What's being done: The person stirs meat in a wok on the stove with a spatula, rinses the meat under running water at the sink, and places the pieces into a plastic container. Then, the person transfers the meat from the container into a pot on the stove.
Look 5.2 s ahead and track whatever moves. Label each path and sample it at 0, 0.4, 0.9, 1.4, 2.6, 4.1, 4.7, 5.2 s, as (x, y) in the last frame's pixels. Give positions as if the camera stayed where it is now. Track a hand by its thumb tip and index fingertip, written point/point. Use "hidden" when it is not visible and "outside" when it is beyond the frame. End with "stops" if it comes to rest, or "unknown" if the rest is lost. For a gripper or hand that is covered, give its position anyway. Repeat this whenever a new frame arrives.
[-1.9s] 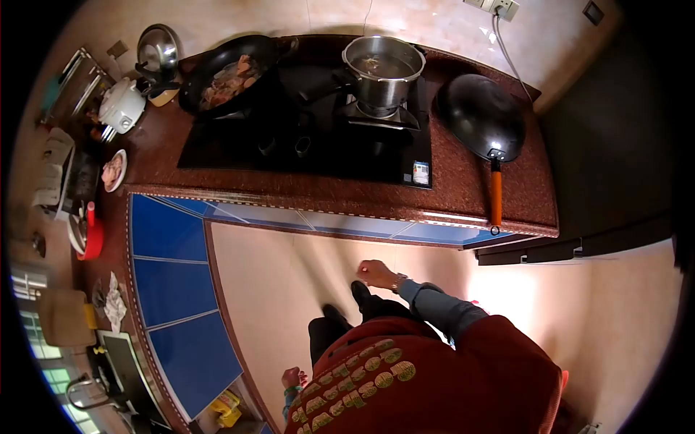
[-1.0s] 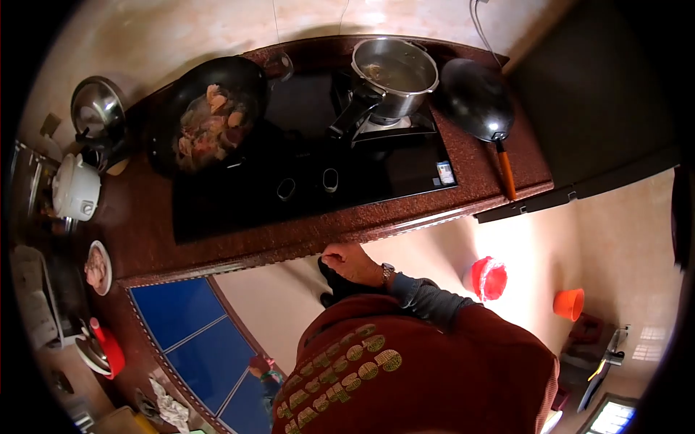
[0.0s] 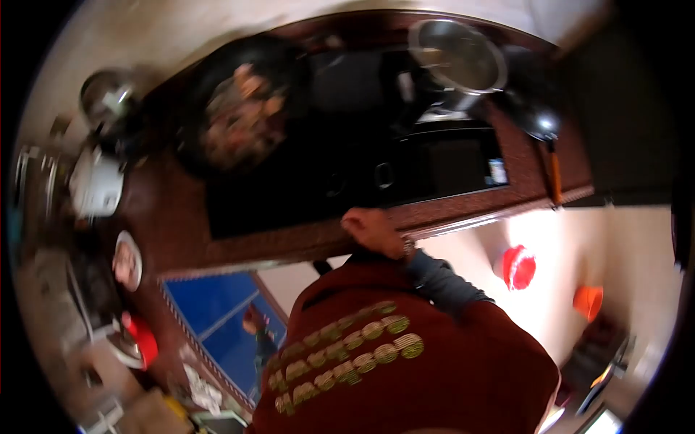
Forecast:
white cloth: (203, 388) (203, 388) (203, 388) (203, 388) (204, 376) (203, 378) (199, 373) (206, 377)
left hand: (248, 302)/(256, 312) (260, 313)/(267, 321) (270, 322)/(276, 328) (232, 378)/(236, 381) outside outside outside outside
right hand: (346, 223)/(347, 222) (336, 230)/(337, 229) (321, 233)/(321, 233) (262, 264)/(263, 264) (196, 389)/(188, 386) (203, 387)/(194, 378) (199, 381)/(192, 374) (204, 386)/(194, 379)

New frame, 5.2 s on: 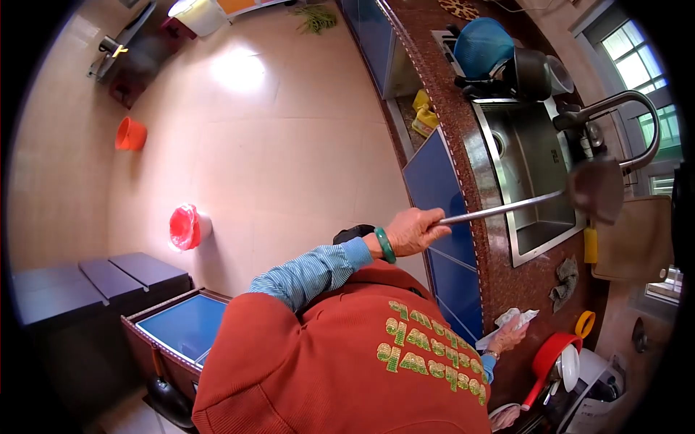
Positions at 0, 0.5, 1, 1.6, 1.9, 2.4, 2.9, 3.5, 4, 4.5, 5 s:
long metal spatula: (527, 203) (540, 264) outside outside outside outside outside outside outside outside outside
left hand: (448, 230)/(435, 228) (469, 279)/(466, 273) (435, 379)/(437, 378) outside outside outside stops
right hand: (519, 319)/(527, 321) (504, 289)/(504, 279) outside/(423, 431) outside outside outside outside outside outside outside outside

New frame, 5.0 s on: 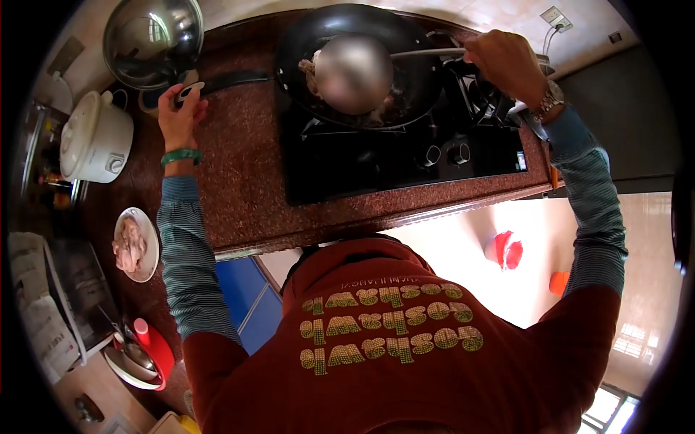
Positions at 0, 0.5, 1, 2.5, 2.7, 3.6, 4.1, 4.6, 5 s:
long metal spatula: (413, 53) (405, 37) (428, 39) (436, 32) (384, 33) (455, 73) (386, 25) (451, 38) (449, 43)
left hand: (195, 89)/(182, 86) (196, 88)/(182, 85) (194, 88)/(181, 85) (191, 100)/(177, 99) (190, 103)/(177, 100) stops
right hand: (467, 54)/(475, 50) (452, 43)/(430, 29) (502, 68)/(486, 49) (482, 55)/(469, 40) (442, 49)/(424, 31) (500, 77)/(488, 66) (442, 43)/(426, 28) (470, 51)/(466, 43) (487, 63)/(472, 49)

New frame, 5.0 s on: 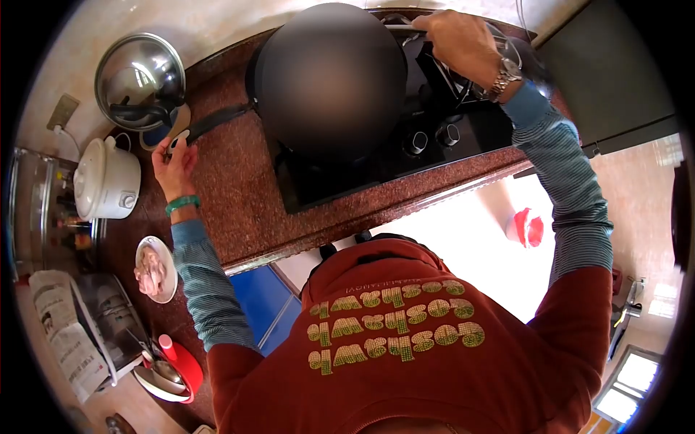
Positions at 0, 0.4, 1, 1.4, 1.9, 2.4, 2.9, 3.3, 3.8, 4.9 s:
long metal spatula: (393, 27) (417, 55) (392, 51) (405, 43) (369, 25) (383, 25) (408, 37) (405, 48) hidden (326, 134)
left hand: (181, 138)/(170, 138) (181, 139)/(170, 138) (181, 139)/(170, 138) (180, 142)/(170, 141) (180, 142)/(170, 140) (179, 145)/(171, 140) (180, 144)/(170, 141) (179, 144)/(170, 141) (178, 150)/(170, 143) (228, 299)/(229, 298)
right hand: (435, 35)/(417, 26) (470, 49)/(454, 39) (430, 56)/(416, 46) (442, 42)/(430, 32) (433, 32)/(414, 21) (446, 29)/(434, 18) (469, 46)/(460, 37) (456, 53)/(442, 40) (403, 36)/(383, 29) (338, 153)/(336, 125)

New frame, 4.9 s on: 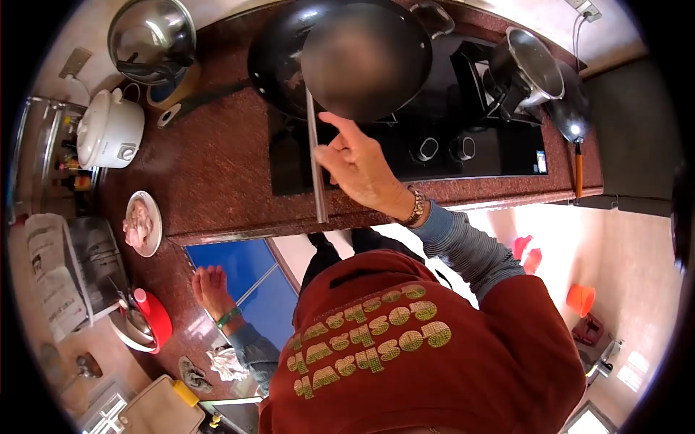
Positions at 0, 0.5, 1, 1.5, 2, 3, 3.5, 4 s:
white cloth: (228, 362) (228, 362) (226, 356) (335, 244) (430, 98) (485, 138) (523, 156) (468, 132)
left hand: (199, 270)/(201, 268) (211, 300)/(208, 300) (231, 351)/(222, 350) (252, 271)/(235, 255) (275, 222)/(254, 196) stops
right hand: (320, 155)/(326, 122) (334, 245)/(331, 242) (269, 315)/(264, 307) (349, 241)/(342, 217) (424, 100)/(430, 90) (492, 150)/(500, 137) (521, 164)/(523, 158) (482, 141)/(480, 125)

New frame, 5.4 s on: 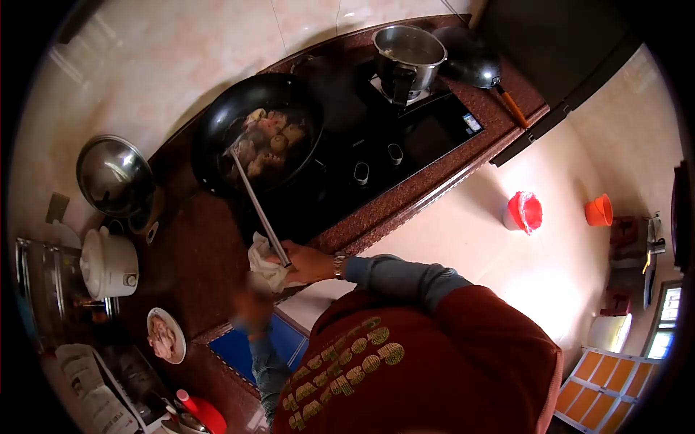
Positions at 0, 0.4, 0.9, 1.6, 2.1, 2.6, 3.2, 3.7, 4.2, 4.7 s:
long metal spatula: (253, 197) (253, 197) (263, 174) (308, 92) (276, 128) (255, 109) (279, 71) (263, 101) (267, 96) (235, 138)
white cloth: (267, 264) (276, 256) (243, 269) (240, 277) (241, 279) (241, 279) (241, 286) stops
left hand: (267, 294)/(248, 282) (299, 272)/(265, 252) (249, 266)/(230, 263) (250, 280)/(225, 275) (253, 283)/(227, 276) (253, 283)/(225, 276) (177, 217)/(156, 197) (172, 215)/(169, 210) stops
right hand: (286, 278)/(269, 258) (300, 243)/(285, 206) (272, 216)/(274, 199) (358, 72)/(333, 90) (358, 70)/(331, 107) (284, 82)/(279, 102) (314, 20)/(307, 35) (294, 41)/(299, 57) (295, 43)/(295, 54) (329, 138)/(326, 135)

